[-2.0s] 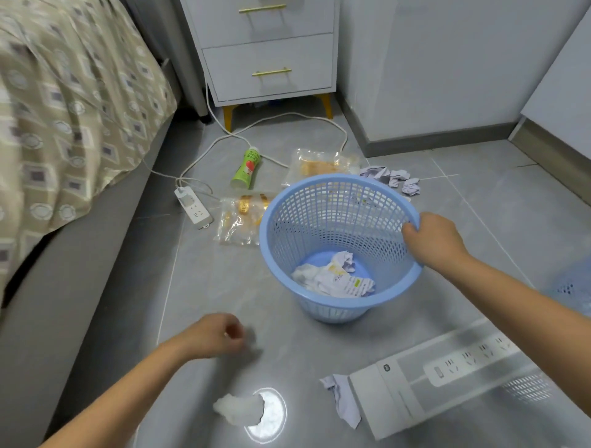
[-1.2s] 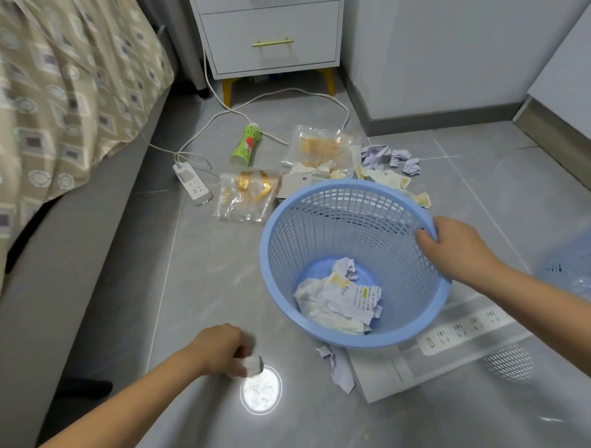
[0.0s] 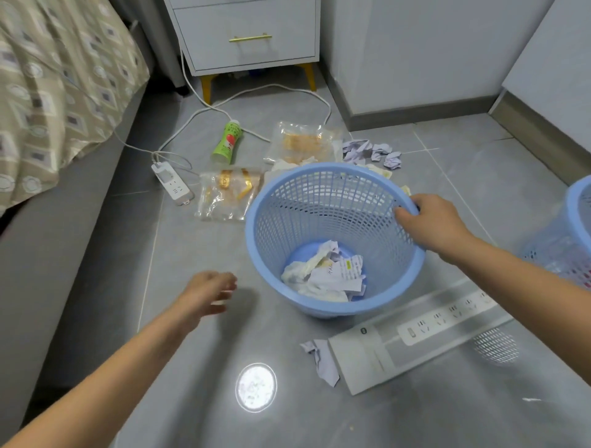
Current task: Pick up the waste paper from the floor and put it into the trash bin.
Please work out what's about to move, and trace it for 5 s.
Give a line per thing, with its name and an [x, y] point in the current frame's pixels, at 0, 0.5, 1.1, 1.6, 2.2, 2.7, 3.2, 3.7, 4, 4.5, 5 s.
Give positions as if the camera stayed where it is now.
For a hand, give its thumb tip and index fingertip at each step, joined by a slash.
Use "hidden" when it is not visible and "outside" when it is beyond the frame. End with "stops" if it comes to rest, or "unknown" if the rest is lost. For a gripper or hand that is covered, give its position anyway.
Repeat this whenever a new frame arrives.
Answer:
blue plastic waste basket: [334, 240] [337, 228] [334, 233] [346, 236] [391, 257] [402, 239] [421, 217] [416, 207] [413, 213] [411, 210] [405, 210]
crumpled white paper scrap: [323, 360] [325, 339] [228, 282] [313, 187] hidden hidden hidden hidden hidden hidden hidden
crumpled off-white tissue: [369, 172] [369, 172] [369, 172] [369, 172] [369, 172] [369, 172] [369, 172] [370, 168] [367, 161] [382, 111] [421, 145]
left hand: [235, 278]/[238, 282] [328, 347]/[309, 344] [222, 280]/[221, 285] [301, 164]/[298, 166] [367, 117]/[353, 128] [339, 134]/[330, 140] [379, 162]/[372, 169] [372, 172]/[359, 168] [368, 168]/[356, 156] [390, 112]/[360, 126] [421, 151]/[409, 154]
right hand: [399, 208]/[404, 221] [404, 201]/[407, 212] [400, 200]/[404, 209] [414, 210]/[421, 221] [465, 218]/[473, 229] [468, 211]/[487, 220] [486, 219]/[497, 228] [483, 197]/[495, 207] [482, 188]/[493, 200] [476, 182]/[485, 192] [473, 180]/[488, 186]

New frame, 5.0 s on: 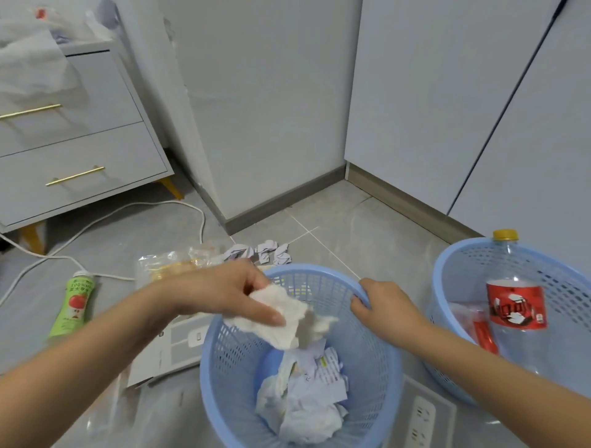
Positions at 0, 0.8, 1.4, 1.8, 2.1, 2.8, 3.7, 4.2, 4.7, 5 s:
blue plastic waste basket: [302, 360] [299, 335] [299, 339] [300, 348] [298, 359] [333, 346] [326, 339] [325, 343] [322, 346] [320, 348]
crumpled white paper piece: hidden [240, 260] [244, 260] [244, 241] [286, 277] hidden hidden hidden hidden hidden
large yellow-stained tissue: hidden hidden hidden hidden hidden [233, 288] [236, 285] [224, 253] [266, 241] [322, 314]
left hand: [284, 324]/[276, 322] [250, 276]/[241, 283] [247, 261]/[240, 272] [247, 239]/[248, 255] [283, 286]/[282, 289] [228, 270]/[223, 283] [236, 281]/[227, 288] [214, 252]/[213, 256] [235, 243]/[251, 235] [321, 304]/[314, 306]
right hand: [354, 296]/[368, 305] [356, 297]/[370, 309] [360, 299]/[373, 313] [358, 299]/[370, 312] [353, 298]/[364, 307] [385, 290]/[393, 301] [376, 288]/[384, 298] [371, 287]/[381, 299] stops

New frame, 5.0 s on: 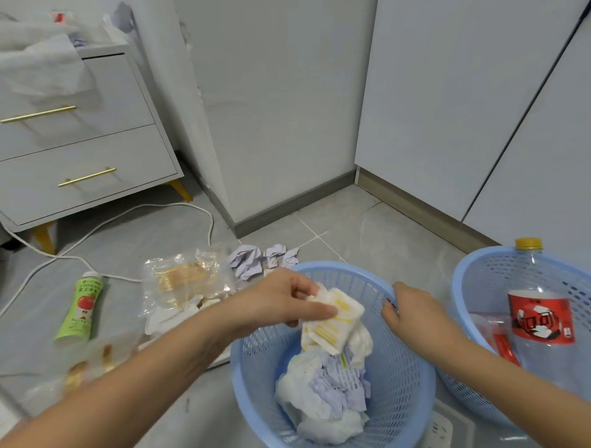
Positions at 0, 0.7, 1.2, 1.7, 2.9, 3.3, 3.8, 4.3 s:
blue plastic waste basket: [332, 358] [323, 354] [329, 343] [330, 344] [322, 364] [320, 362] [318, 347] [317, 342]
small yellow-stained tissue scrap: hidden hidden hidden [262, 281] [314, 328] hidden hidden hidden
left hand: [336, 312]/[328, 314] [248, 254]/[243, 259] [265, 286]/[262, 292] [265, 283]/[265, 287] [336, 315]/[330, 315] [273, 224]/[274, 229] [283, 273]/[267, 281] [283, 283]/[272, 283]
right hand: [384, 297]/[397, 309] [380, 299]/[389, 311] [382, 300]/[401, 312] [382, 298]/[396, 311] [376, 301]/[385, 309] [371, 302]/[380, 309] [373, 301]/[385, 315] [368, 301]/[381, 312]

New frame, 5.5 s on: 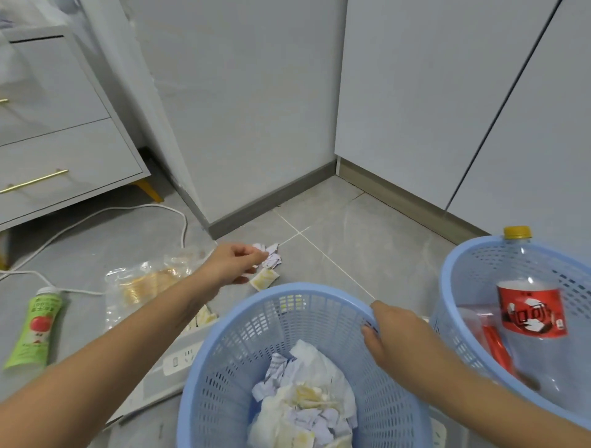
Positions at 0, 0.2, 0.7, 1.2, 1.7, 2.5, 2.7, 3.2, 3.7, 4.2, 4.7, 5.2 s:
blue plastic waste basket: [303, 373] [305, 369] [304, 363] [307, 375] [309, 384] [299, 365] [298, 365] [301, 375] [303, 391] [301, 385] [300, 367] [299, 371]
small yellow-stained tissue: hidden hidden [292, 295] [257, 238] [296, 425] hidden hidden hidden hidden hidden hidden hidden
folded yellow-stained tissue: [264, 278] [264, 278] [264, 278] [264, 278] [265, 277] [267, 276] [266, 275] [262, 245] [309, 400] hidden hidden hidden
left hand: [269, 254]/[265, 261] [290, 284]/[282, 276] [286, 293]/[284, 293] [254, 239]/[256, 250] [284, 297]/[291, 301] [276, 273]/[257, 276] [272, 281]/[257, 277] [265, 247]/[261, 244] [309, 392]/[314, 375] [230, 262]/[219, 275] [249, 270]/[227, 270] [236, 255]/[232, 269]
right hand: [359, 317]/[370, 326] [361, 323]/[375, 337] [363, 323]/[382, 337] [361, 323]/[377, 337] [353, 322]/[364, 329] [354, 345]/[369, 336] [354, 335]/[367, 335] [351, 328]/[363, 333] [350, 327]/[362, 334] [349, 328]/[360, 336] [348, 331]/[371, 339] [346, 326]/[359, 331]

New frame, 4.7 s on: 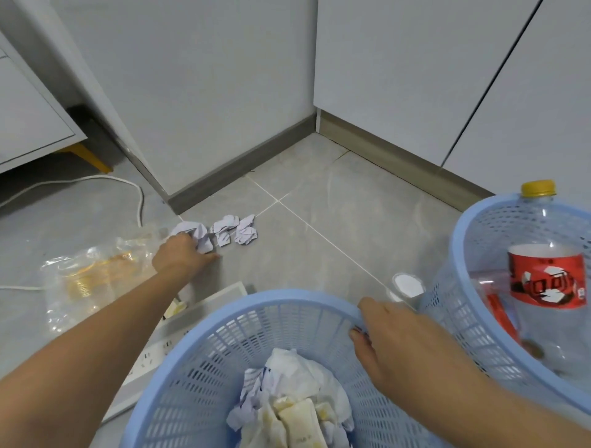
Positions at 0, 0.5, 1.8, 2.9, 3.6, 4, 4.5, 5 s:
blue plastic waste basket: [284, 377] [284, 382] [292, 380] [290, 398] [298, 421] [287, 398] [286, 379] [285, 406]
crumpled printed paper: [224, 229] [224, 229] [224, 229] [208, 209] hidden hidden hidden hidden
left hand: [220, 249]/[194, 250] [202, 233]/[199, 249] [227, 222]/[213, 233] [213, 227]/[217, 236] [249, 261]/[250, 265] [236, 237]/[217, 234] [259, 239]/[246, 228] [246, 232]/[242, 243]
right hand: [342, 324]/[373, 337] [340, 319]/[357, 324] [351, 323]/[364, 330] [346, 322]/[360, 330] [347, 328]/[364, 337] [350, 324]/[362, 330] [364, 391]/[373, 334] [346, 325]/[358, 331]

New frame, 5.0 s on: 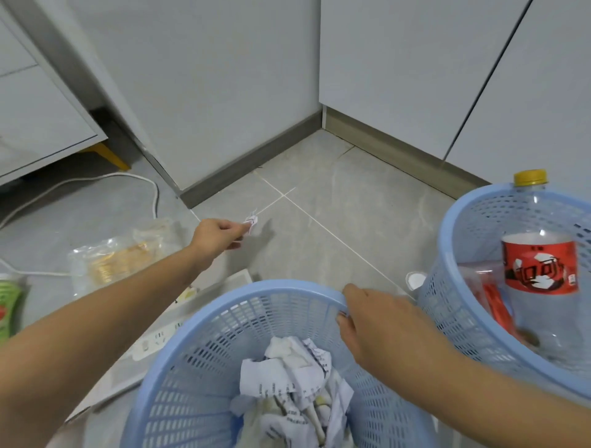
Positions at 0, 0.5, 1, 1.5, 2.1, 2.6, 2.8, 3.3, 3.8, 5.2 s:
blue plastic waste basket: [277, 373] [283, 405] [311, 378] [324, 355] [324, 355] [318, 359] [320, 366] [308, 365] [302, 369] [303, 375]
small crumpled printed paper: [250, 222] [237, 352] hidden hidden hidden hidden hidden hidden hidden hidden
large white tissue: hidden hidden hidden [127, 308] [120, 294] [136, 247] [250, 324] hidden hidden hidden
yellow-stained tissue wad: [162, 298] [162, 298] [162, 298] [162, 298] [162, 298] [162, 298] [162, 298] [162, 298] [163, 298] [243, 382]
left hand: [250, 223]/[247, 234] [252, 323]/[264, 305] [128, 285]/[131, 283] [147, 307]/[124, 303] [131, 298]/[127, 312] [144, 239]/[150, 248] [226, 301]/[238, 307] [139, 292]/[144, 298] [167, 292]/[147, 302] [249, 292]/[248, 286]
right hand: [336, 304]/[346, 309] [332, 310]/[347, 316] [352, 301]/[374, 313] [358, 299]/[377, 308] [355, 297]/[376, 306] [349, 293]/[366, 301] [353, 295]/[370, 304] [343, 296]/[362, 306] [340, 298]/[361, 310] [338, 295]/[357, 304]

